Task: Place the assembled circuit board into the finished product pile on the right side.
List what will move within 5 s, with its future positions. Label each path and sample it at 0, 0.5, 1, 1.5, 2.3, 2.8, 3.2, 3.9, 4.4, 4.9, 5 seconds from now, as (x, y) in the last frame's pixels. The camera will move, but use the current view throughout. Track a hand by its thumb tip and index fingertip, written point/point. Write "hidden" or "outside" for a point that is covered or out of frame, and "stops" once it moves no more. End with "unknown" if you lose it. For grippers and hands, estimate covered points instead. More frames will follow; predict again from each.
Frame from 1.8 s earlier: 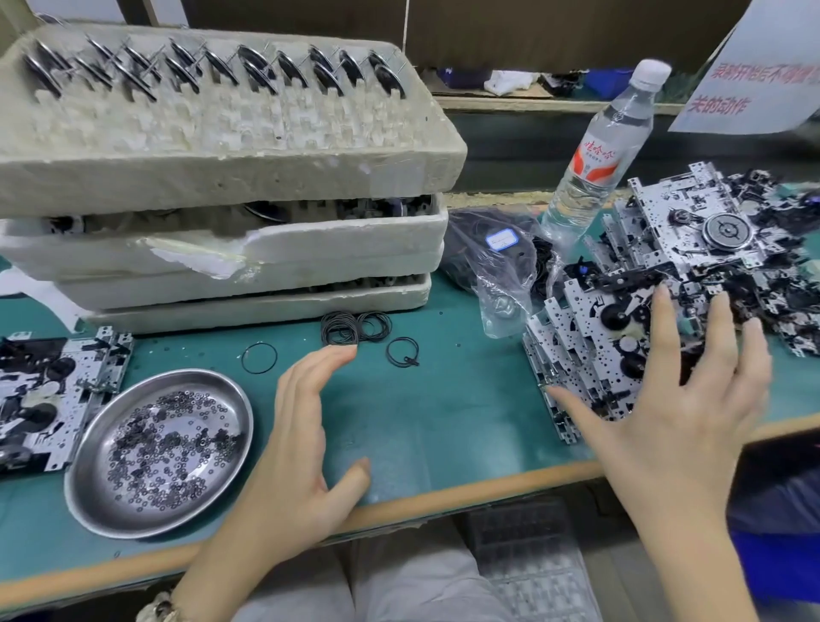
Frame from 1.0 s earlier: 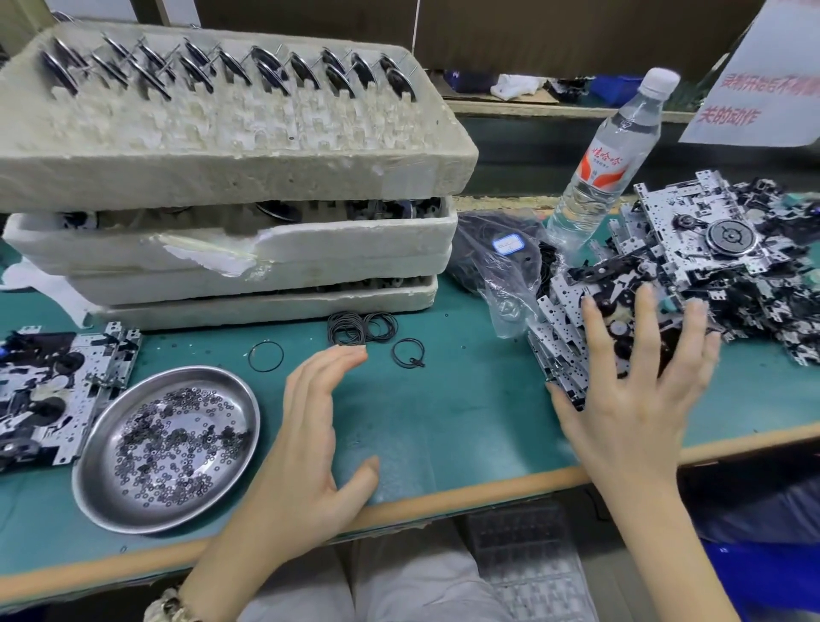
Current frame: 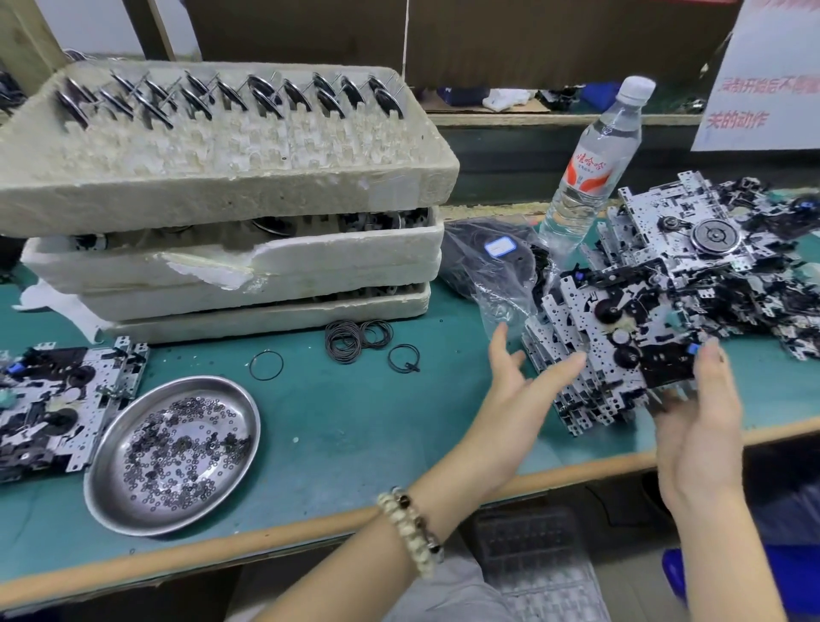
stack of metal mechanism boards: (618, 344) (602, 329) (570, 319) (578, 284) (579, 281) (540, 281) stops
clear plastic bag of black belts: (492, 265) (492, 265) (492, 265) (492, 265) (492, 265) (492, 265) (492, 265) (464, 230) (472, 219) (454, 229) (449, 236)
left hand: (588, 360)/(511, 311) (620, 350)/(531, 296) (579, 356)/(511, 296) (590, 306)/(521, 262) (570, 277)/(524, 251) (469, 270)/(446, 260) (487, 273)/(474, 250) (491, 268)/(482, 242) (478, 261)/(471, 255) (479, 287)/(472, 256) (476, 303)/(479, 273)
right hand: (709, 346)/(688, 319) (657, 346)/(644, 326) (606, 345)/(605, 310) (630, 299)/(611, 296) (614, 341)/(611, 320) (540, 372)/(581, 340) (522, 304)/(515, 284) (491, 218)/(500, 220) (497, 207)/(494, 205) (479, 235)/(487, 212) (470, 226)/(477, 207)

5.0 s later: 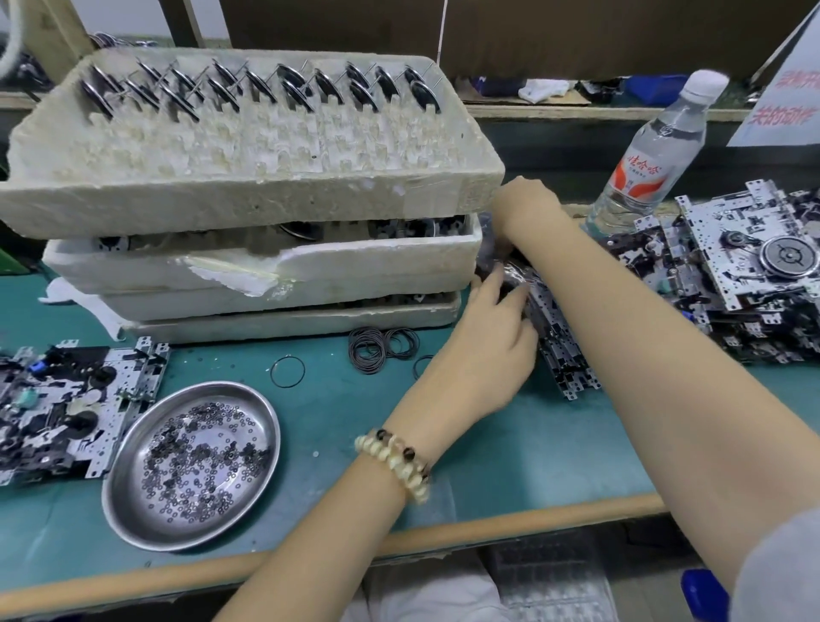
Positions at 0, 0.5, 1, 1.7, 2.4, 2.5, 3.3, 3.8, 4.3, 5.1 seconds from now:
clear plastic bag of black belts: (488, 246) (499, 269) (502, 265) (521, 245) stops
bunch of black rubber belts: hidden hidden hidden (587, 212) hidden hidden (447, 333) (452, 348) (446, 350) (454, 356)
metal mechanism circuit board: (85, 409) (85, 409) (85, 409) (85, 409) (85, 409) (85, 409) (85, 409) (85, 409) (85, 409) (70, 389)
left hand: (513, 320)/(516, 285) (443, 406)/(462, 371) (412, 404)/(423, 376) (416, 405)/(425, 390) (414, 407)/(426, 394) (414, 407)/(426, 394) (404, 407)/(402, 362) (407, 415)/(413, 386) (319, 514)/(342, 484) (115, 383)/(77, 405)
right hand: (506, 231)/(513, 210) (513, 228)/(515, 230) (521, 219)/(525, 216) (569, 210)/(583, 205) unknown

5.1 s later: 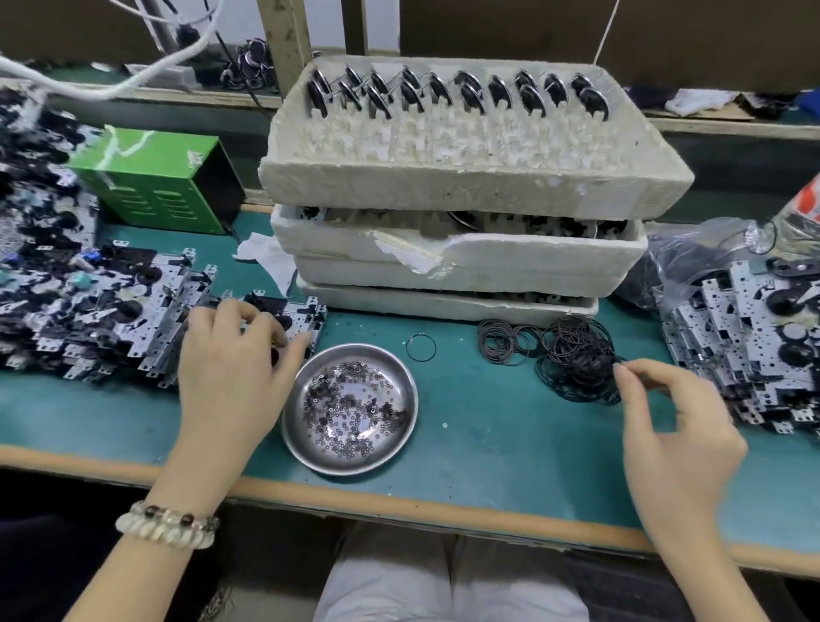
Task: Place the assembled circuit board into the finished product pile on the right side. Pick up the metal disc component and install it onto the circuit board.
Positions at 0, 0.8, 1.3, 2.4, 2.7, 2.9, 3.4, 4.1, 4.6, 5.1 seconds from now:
thin black rubber belt: (607, 375) (590, 407) (618, 408) (582, 412) (583, 413) (583, 413) (647, 399) (547, 408) (586, 424) (540, 438)
metal mechanism circuit board: (263, 327) (292, 319) (525, 436) (513, 455) stops
round metal flywheel disc: hidden hidden hidden hidden hidden hidden (539, 289) (529, 407) (550, 420) (537, 440)
left hand: (299, 328)/(267, 341) (277, 268)/(283, 292) (499, 375)/(486, 423) (447, 63)/(450, 67) (459, 65)/(455, 65) (457, 64)/(458, 75) (516, 289)/(513, 300) (507, 417)/(501, 427) (510, 399)/(520, 410) (483, 399)/(499, 416)
right hand: (628, 372)/(624, 372) (615, 420)/(610, 417) (642, 420)/(637, 419) (595, 416)/(598, 424) (603, 415)/(598, 424) (603, 418)/(598, 425) (679, 413)/(665, 409) (573, 412)/(579, 422) (620, 399)/(614, 435) (553, 461)/(599, 450)

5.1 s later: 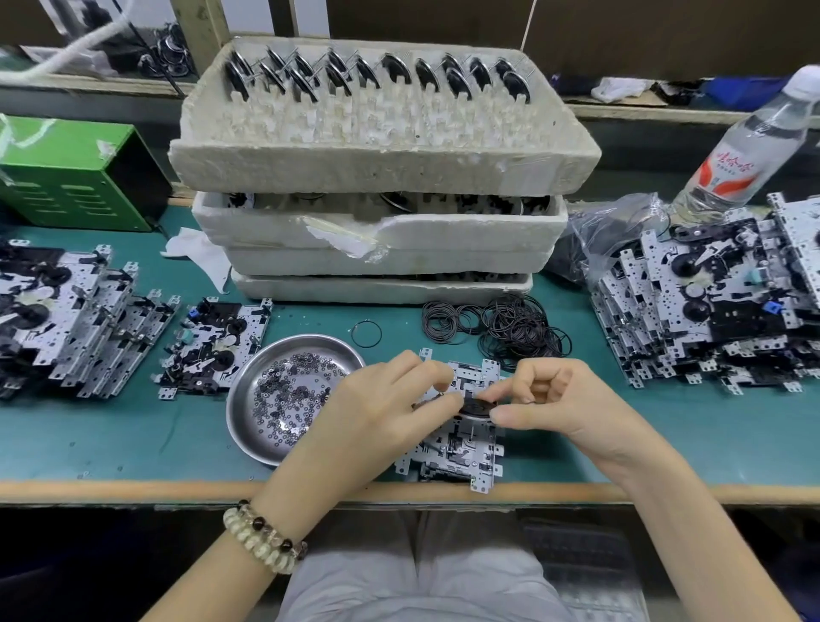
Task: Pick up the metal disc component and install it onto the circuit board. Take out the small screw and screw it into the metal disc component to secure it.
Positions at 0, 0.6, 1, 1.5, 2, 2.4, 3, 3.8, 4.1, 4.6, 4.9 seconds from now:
metal mechanism circuit board: (457, 436) (457, 436) (470, 421) (475, 429) (469, 425) (469, 425) (483, 417) (491, 442) stops
round metal flywheel disc: (475, 409) (475, 437) (500, 404) (514, 406) (507, 398) (503, 399) (508, 393) hidden hidden hidden hidden
left hand: (425, 377)/(441, 391) (462, 398)/(451, 376) (458, 349)/(429, 376) (527, 375)/(515, 374) (522, 390)/(524, 384) (526, 392)/(528, 389) (441, 350)/(465, 321) (294, 397)/(259, 372) (275, 396)/(238, 362) (271, 398)/(258, 372) (275, 398)/(270, 374)
right hand: (491, 428)/(532, 412) (491, 464)/(538, 451) (502, 437)/(549, 442) (504, 418)/(537, 438) (453, 449)/(464, 439) (498, 449)/(497, 440) (543, 444)/(558, 483) (409, 469)/(407, 483) (358, 409)/(353, 408) (364, 391)/(349, 407) (323, 395)/(337, 389)

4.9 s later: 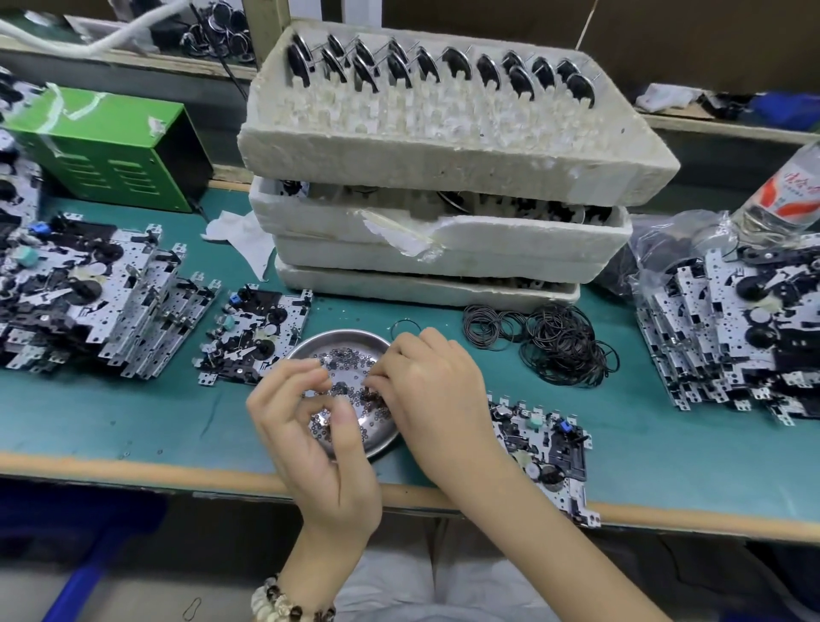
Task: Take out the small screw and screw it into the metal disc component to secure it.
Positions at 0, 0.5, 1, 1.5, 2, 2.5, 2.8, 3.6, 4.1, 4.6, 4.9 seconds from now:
metal mechanism circuit board: (541, 457) (537, 463) (527, 442) (525, 436) (517, 432) (517, 433) (517, 433) (511, 442) (517, 442) (523, 443) (541, 441)
tiny dark fastener: (366, 382) (555, 392) (509, 412) (503, 405) (500, 403) (499, 403) (499, 404) (499, 412) (514, 413) hidden hidden
left hand: (330, 395)/(328, 370) (554, 519)/(538, 375) (539, 472)/(520, 357) (532, 450)/(509, 363) (531, 452)/(506, 366) (540, 468)/(504, 370) (529, 458)/(503, 370) (542, 482)/(511, 374) (539, 486)/(525, 382) (494, 479)/(495, 353) (491, 476)/(503, 360)
right hand: (366, 393)/(381, 388) (551, 398)/(554, 401) (501, 416)/(507, 424) (497, 407)/(505, 414) (494, 405)/(502, 415) (493, 399)/(501, 407) (495, 407)/(503, 414) (509, 416)/(524, 428) (523, 410)/(533, 426) (504, 488)/(516, 366) (525, 493)/(533, 369)

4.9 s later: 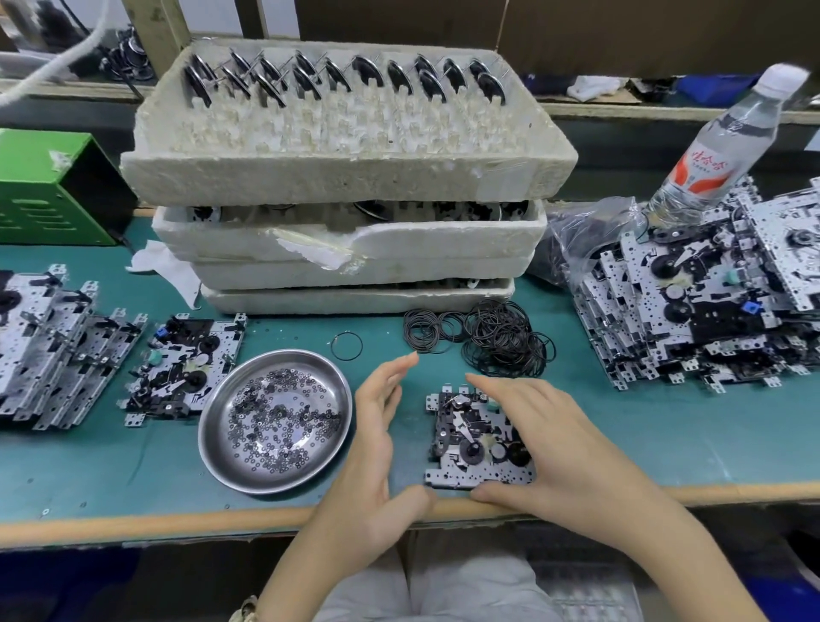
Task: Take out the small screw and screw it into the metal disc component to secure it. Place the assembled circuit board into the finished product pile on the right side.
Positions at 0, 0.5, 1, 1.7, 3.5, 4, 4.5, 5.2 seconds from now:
stack of metal mechanism boards: (675, 304) (675, 304) (675, 304) (675, 304) hidden hidden hidden (807, 297)
metal mechanism circuit board: (482, 440) (638, 449) (688, 436) (682, 429) hidden hidden (604, 428) (604, 428)
left hand: (428, 483)/(429, 365) (447, 482)/(440, 370) (448, 483)/(439, 371) (452, 482)/(452, 381) unknown
right hand: (467, 495)/(466, 369) (636, 507)/(611, 400) (698, 494)/(669, 412) (667, 437)/(674, 395) unknown

